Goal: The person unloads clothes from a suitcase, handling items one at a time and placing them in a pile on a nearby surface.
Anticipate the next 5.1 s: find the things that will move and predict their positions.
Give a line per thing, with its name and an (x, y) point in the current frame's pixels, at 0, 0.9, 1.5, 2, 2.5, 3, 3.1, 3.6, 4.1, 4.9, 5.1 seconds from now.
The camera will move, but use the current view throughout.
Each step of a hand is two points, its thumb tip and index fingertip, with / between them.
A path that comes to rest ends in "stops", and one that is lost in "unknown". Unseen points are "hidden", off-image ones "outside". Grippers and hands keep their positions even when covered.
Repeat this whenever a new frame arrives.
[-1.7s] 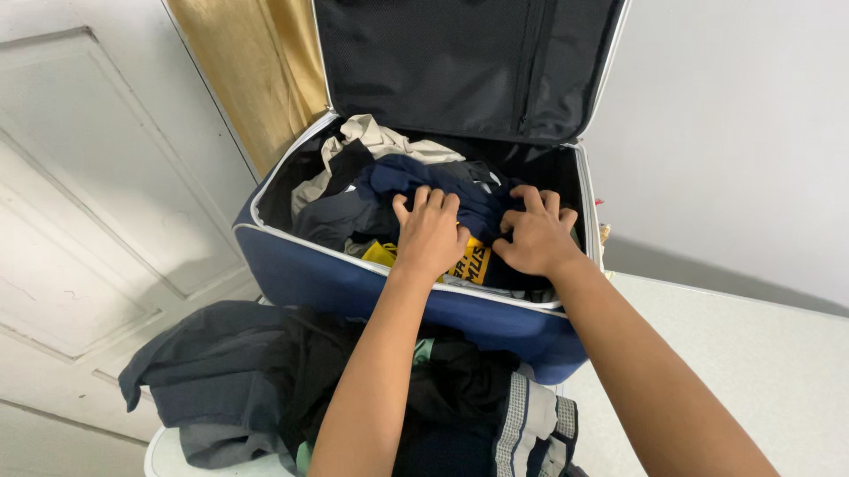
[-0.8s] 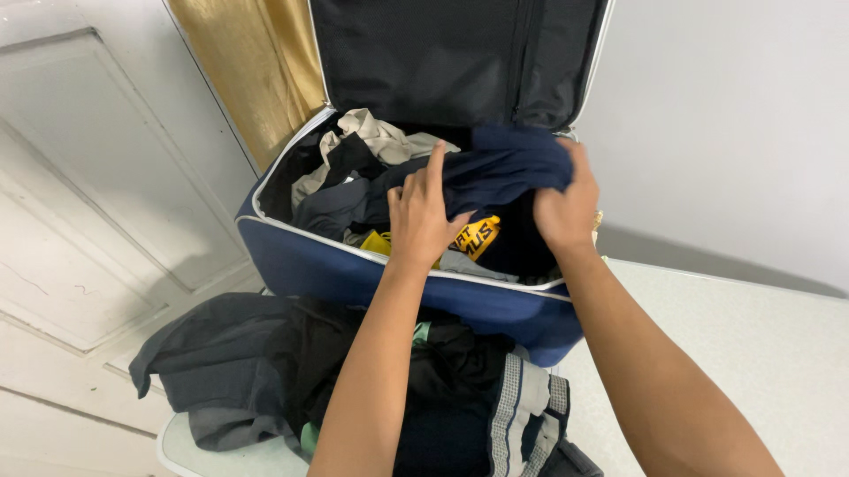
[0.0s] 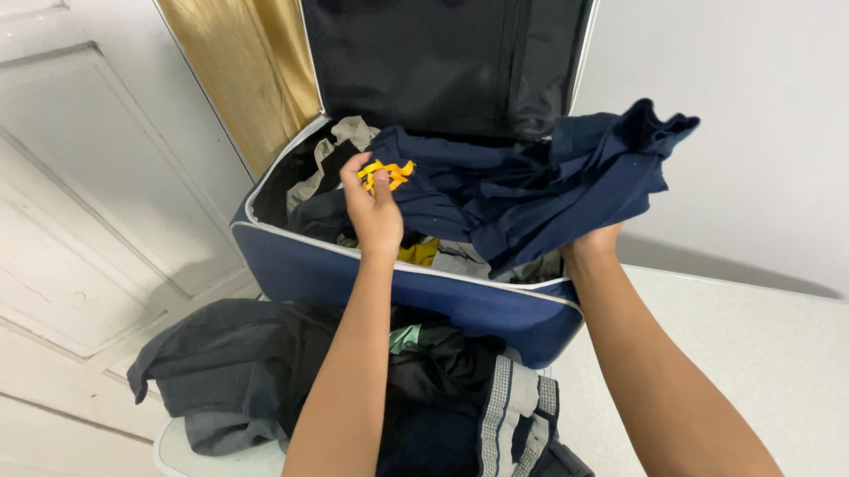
navy T-shirt with yellow print: (524, 192) (305, 334) (316, 398) (277, 378) (326, 362) (234, 468) stops
dark gray garment with white trim: (322, 212) (322, 212) (322, 212) (322, 212) (322, 212) (322, 212) (322, 212) (404, 192) (397, 259) (529, 338) (550, 375)
left hand: (381, 170)/(369, 154) (144, 238)/(102, 205) (312, 448)/(326, 359) (226, 318)/(215, 293) (273, 295)/(284, 272) (394, 201)/(391, 179) (393, 212)/(386, 167) (403, 196)/(402, 190) (540, 339)/(550, 336) (434, 289)/(457, 273) (463, 339)/(489, 318)
right hand: (617, 167)/(592, 148) (584, 267)/(570, 217) (469, 406)/(462, 374) (443, 415)/(432, 347) (455, 441)/(435, 373) (458, 430)/(446, 377) (459, 429)/(445, 380) (462, 427)/(445, 374) (475, 345)/(483, 247) (710, 354)/(712, 342) (711, 372)/(716, 356)

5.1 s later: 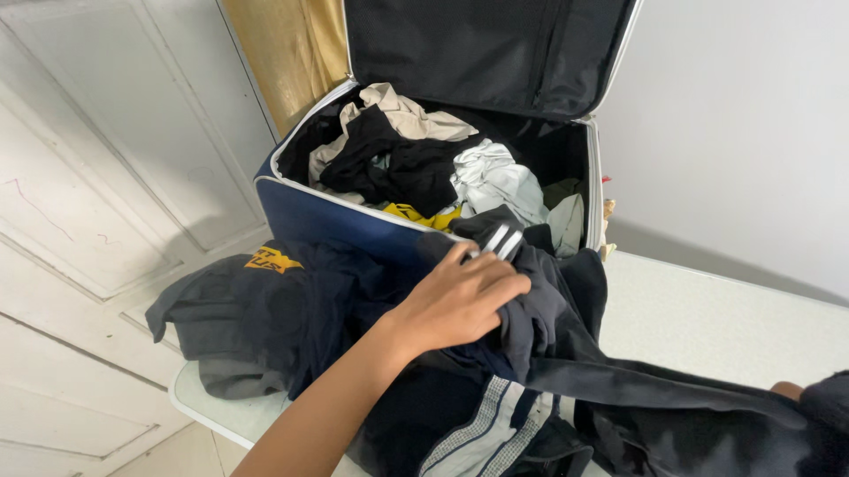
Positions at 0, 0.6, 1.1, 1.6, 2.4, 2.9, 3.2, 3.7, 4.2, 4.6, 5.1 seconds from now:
dark gray garment with white trim: (577, 344) (429, 298) (375, 291) (378, 296) (363, 317) (372, 323) (397, 332) stops
plain pale mint-white shirt: (499, 183) (499, 183) (499, 183) (499, 183) (499, 183) (499, 183) (499, 183) (499, 183) (499, 183) (496, 199) (555, 132)
left hand: (492, 307)/(521, 286) (217, 270)/(218, 231) (239, 326)/(236, 256) (301, 312)/(295, 283) (330, 292)/(321, 251) (353, 307)/(332, 276) (348, 299)/(330, 265) (451, 182)/(442, 176) (463, 229)/(457, 196) stops
right hand: (730, 363)/(736, 349) (660, 355)/(650, 326) (501, 398)/(468, 316) (548, 364)/(496, 314) (456, 407)/(438, 329) (453, 407)/(445, 333) (450, 409)/(448, 339) (467, 399)/(454, 341) (481, 199)/(489, 141) (496, 216)/(508, 192) (622, 68)/(611, 79)

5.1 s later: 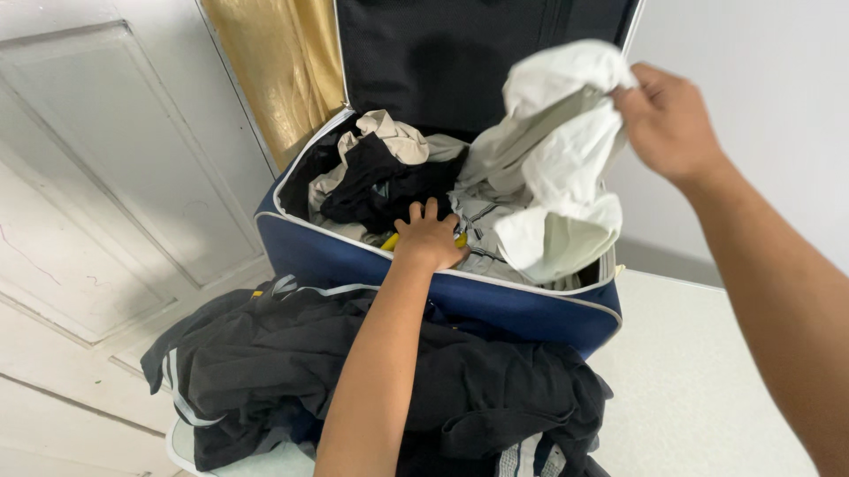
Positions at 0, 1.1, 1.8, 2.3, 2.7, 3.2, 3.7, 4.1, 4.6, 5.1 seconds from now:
plain pale mint-white shirt: (557, 159) (518, 190) (371, 355) (362, 354) (377, 367) stops
left hand: (467, 254)/(455, 219) (316, 181)/(326, 153) (185, 295)/(197, 256) (303, 326)/(286, 304) (359, 329)/(341, 312) (339, 336)/(325, 302) (400, 359)/(391, 316) (398, 359)/(392, 315) (450, 216)/(439, 204) (459, 213)/(444, 190)
right hand: (621, 91)/(610, 102) (713, 145)/(691, 144) (451, 344)/(431, 290) (446, 401)/(427, 350) (448, 408)/(432, 353) (460, 425)/(461, 363) (462, 428)/(465, 366) (466, 435)/(461, 366) (501, 238)/(499, 231) (472, 231)/(480, 176)

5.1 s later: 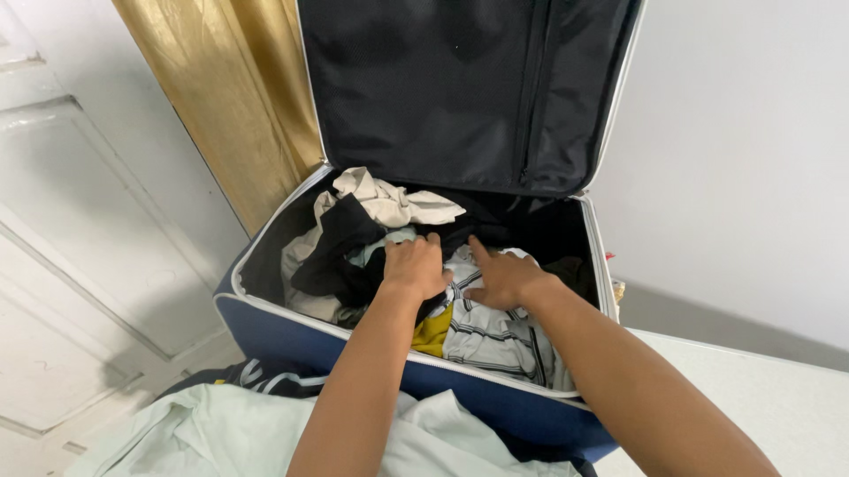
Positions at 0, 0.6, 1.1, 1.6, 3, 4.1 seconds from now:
white shirt with black stripes: (494, 325) (485, 310) (521, 280) (726, 277) outside outside
left hand: (450, 276)/(434, 249) (435, 266)/(408, 218) (415, 262)/(388, 209) (632, 379)/(619, 227) unknown
right hand: (465, 300)/(473, 234) (473, 234)/(478, 238) (575, 158)/(580, 143) outside/(830, 145) outside/(331, 359) outside

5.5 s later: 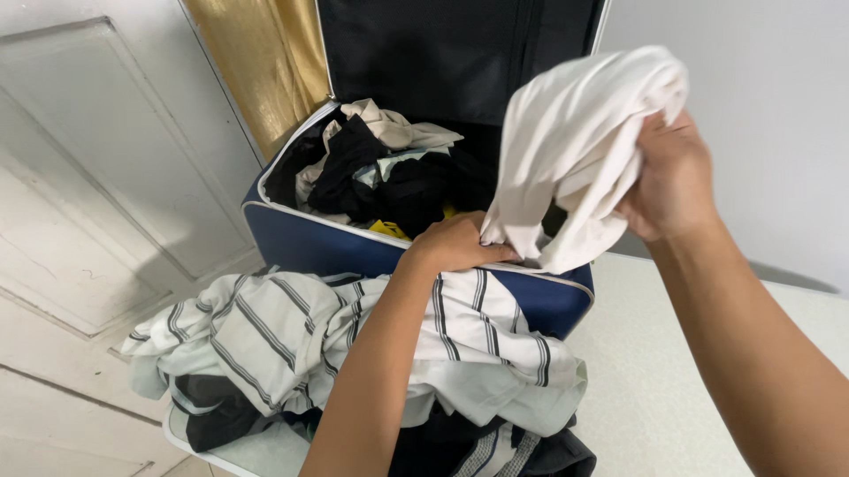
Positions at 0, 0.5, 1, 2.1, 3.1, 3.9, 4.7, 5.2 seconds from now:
white T-shirt with spiky black print: (584, 146) (587, 144) (398, 255) (348, 332) (380, 341) stops
black T-shirt with picture print: (391, 179) (391, 179) (391, 179) (391, 179) (391, 179) (415, 193) (544, 199) (516, 288)
left hand: (520, 259)/(493, 231) (401, 184)/(394, 168) (191, 275)/(178, 250) (288, 302)/(274, 292) (356, 226)/(345, 206) (428, 196)/(441, 178) (450, 236)/(433, 176) (401, 209)/(415, 177)
right hand: (644, 108)/(618, 79) (791, 102)/(753, 90) (590, 227)/(578, 197) (430, 383)/(426, 318) (451, 323)/(451, 301) (478, 249)/(469, 190) (705, 184)/(663, 159) (670, 450)/(624, 427)

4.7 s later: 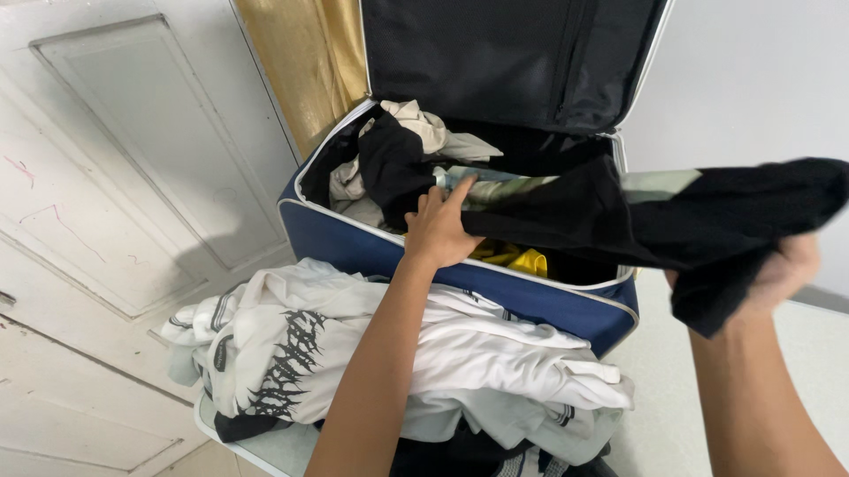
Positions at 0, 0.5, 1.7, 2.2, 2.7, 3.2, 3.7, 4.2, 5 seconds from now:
black T-shirt with picture print: (597, 209) (557, 300) (426, 336) (424, 343) (365, 311) (369, 350) (363, 356) (368, 365) (377, 354)
left hand: (486, 241)/(473, 178) (439, 211)/(455, 178) (309, 346)/(370, 278) (310, 342)/(353, 288) (209, 278)/(192, 241) (230, 364)/(229, 311) (240, 405)/(245, 381) (247, 395)/(248, 374) (275, 290)/(271, 278)
right hand: (784, 203)/(735, 173) outside/(673, 461) (539, 384)/(512, 343) (539, 378)/(507, 340) (527, 276)/(484, 249) (471, 401)/(428, 339) (484, 417)/(425, 341) (450, 407)/(420, 308) (459, 429)/(435, 318)

